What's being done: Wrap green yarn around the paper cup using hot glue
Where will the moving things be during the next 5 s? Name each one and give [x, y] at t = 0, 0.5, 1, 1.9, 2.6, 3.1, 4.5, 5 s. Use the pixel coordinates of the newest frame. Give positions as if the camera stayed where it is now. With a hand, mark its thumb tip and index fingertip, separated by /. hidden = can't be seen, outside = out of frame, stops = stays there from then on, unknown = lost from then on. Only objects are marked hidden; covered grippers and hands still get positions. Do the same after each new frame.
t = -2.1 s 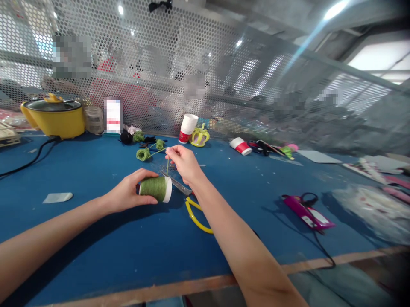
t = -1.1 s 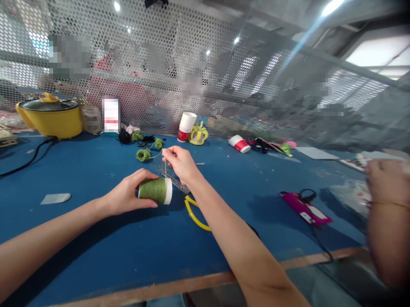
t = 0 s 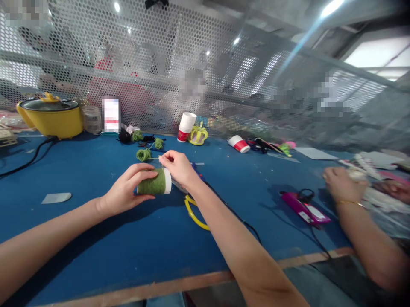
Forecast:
paper cup wrapped in green yarn: [154, 182] [153, 178] [151, 178] [150, 181] [150, 179] [150, 180] [148, 179] [146, 176]
blue hot glue gun: [200, 177] [200, 177] [200, 177] [200, 177] [190, 169] [192, 159] [185, 172] [184, 174]
left hand: [155, 194]/[158, 175] [155, 193]/[153, 164] [152, 186]/[150, 168] [151, 188]/[154, 162] [150, 188]/[153, 170] [148, 189]/[153, 172] [148, 188]/[151, 170] [148, 184]/[147, 167]
right hand: [159, 157]/[162, 163] [158, 157]/[160, 161] [156, 159]/[158, 164] [150, 168]/[152, 166] [193, 162]/[199, 166] [189, 171]/[191, 167] [179, 182]/[185, 189] [178, 184]/[184, 190]

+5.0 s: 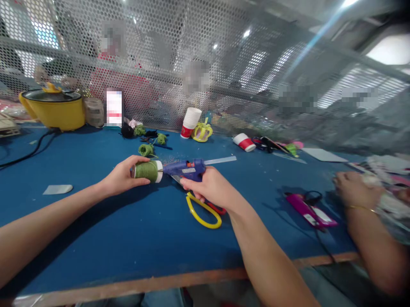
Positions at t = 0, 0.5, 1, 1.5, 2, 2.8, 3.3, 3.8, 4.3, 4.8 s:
blue hot glue gun: [188, 170] [190, 168] [188, 166] [189, 165] [189, 166] [190, 168] [188, 169] [190, 165] [188, 165] [202, 151]
left hand: [150, 179]/[149, 162] [150, 182]/[154, 165] [150, 184]/[157, 169] [150, 183]/[156, 168] [150, 182]/[156, 167] [149, 179]/[151, 161] [150, 177]/[148, 159] [150, 181]/[154, 165] [150, 183]/[157, 169] [150, 180]/[154, 163]
right hand: [181, 180]/[186, 187] [182, 177]/[188, 184] [182, 175]/[187, 184] [183, 175]/[187, 184] [182, 175]/[189, 184] [181, 177]/[188, 185] [180, 178]/[188, 186] [182, 176]/[188, 183] [181, 175]/[187, 181] [195, 155]/[198, 162]

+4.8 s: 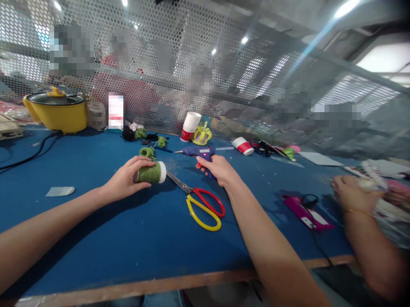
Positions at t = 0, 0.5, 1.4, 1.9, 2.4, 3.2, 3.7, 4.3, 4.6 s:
paper cup wrapped in green yarn: [151, 173] [153, 176] [156, 183] [158, 189] [158, 185] [160, 189] [158, 182] [159, 187] [159, 186]
blue hot glue gun: [201, 154] [195, 164] [199, 167] stops
left hand: [151, 182]/[154, 166] [149, 184]/[157, 169] [151, 191]/[161, 175] [150, 195]/[164, 184] [151, 195]/[164, 182] [150, 195]/[166, 187] [155, 193]/[159, 169] [156, 199]/[159, 175] [156, 198]/[159, 175]
right hand: [195, 159]/[197, 165] [194, 162]/[198, 169] [157, 160]/[160, 164] [151, 174]/[154, 174] [157, 161]/[159, 173] [154, 170]/[152, 177] [169, 151]/[171, 155] [168, 153]/[171, 158] [168, 154]/[170, 159]

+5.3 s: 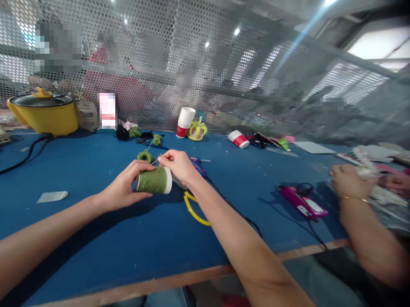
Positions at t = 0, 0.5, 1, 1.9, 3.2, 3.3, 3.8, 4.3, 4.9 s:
paper cup wrapped in green yarn: [154, 180] [153, 182] [150, 176] [146, 171] [143, 175] [142, 176] [145, 173] [153, 185] [155, 187]
left hand: [151, 193]/[155, 170] [151, 193]/[158, 169] [150, 185]/[153, 162] [148, 171]/[147, 158] [146, 172]/[143, 181] [140, 165]/[138, 175] [147, 182]/[142, 164] [153, 193]/[157, 173] [151, 197]/[155, 174]
right hand: [158, 158]/[161, 162] [154, 160]/[157, 164] [162, 152]/[165, 161] [157, 169]/[157, 172] [156, 163]/[146, 172] [159, 160]/[151, 168] [156, 162]/[156, 169] [169, 151]/[158, 165] [166, 153]/[156, 168]

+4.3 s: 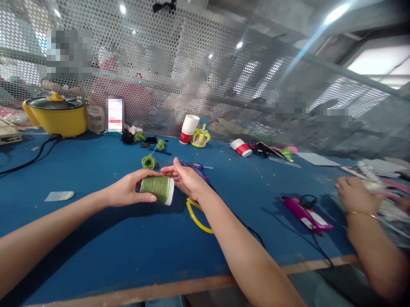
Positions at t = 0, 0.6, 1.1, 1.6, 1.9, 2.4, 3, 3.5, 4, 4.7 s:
paper cup wrapped in green yarn: [157, 189] [159, 191] [159, 195] [161, 194] [159, 187] [152, 174] stops
blue hot glue gun: [198, 171] [198, 171] [198, 171] [198, 171] [198, 171] [198, 155] [187, 162] [183, 165] [183, 166] [180, 168]
left hand: [156, 198]/[161, 177] [154, 201]/[159, 178] [157, 203]/[153, 182] [158, 203]/[162, 175] [157, 196]/[161, 175] [151, 183]/[153, 165] [147, 181]/[152, 165] [148, 182]/[153, 167] [149, 182]/[152, 165] [150, 180]/[150, 163]
right hand: [174, 156]/[162, 170] [171, 158]/[160, 172] [171, 139]/[154, 157] [157, 154]/[163, 164] [196, 152]/[195, 160] [198, 169]/[200, 163] [182, 177]/[184, 181] [180, 179]/[184, 187] stops

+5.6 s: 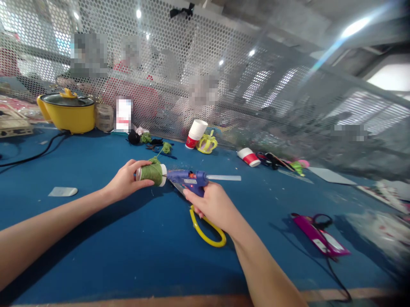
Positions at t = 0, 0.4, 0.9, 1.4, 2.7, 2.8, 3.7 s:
paper cup wrapped in green yarn: [152, 174] [155, 178] [157, 181] [154, 177] [156, 180] stops
blue hot glue gun: [190, 180] [193, 178] [192, 177] [192, 178] [193, 177] [194, 176] [199, 168]
left hand: [152, 181]/[151, 164] [153, 187]/[157, 169] [153, 189]/[160, 172] [154, 185]/[154, 167] [154, 188]/[159, 171] stops
right hand: [185, 190]/[190, 198] [188, 186]/[192, 195] [187, 186]/[191, 192] [186, 188]/[191, 196] [188, 187]/[191, 193] [188, 186]/[191, 193] [196, 165]/[200, 176]

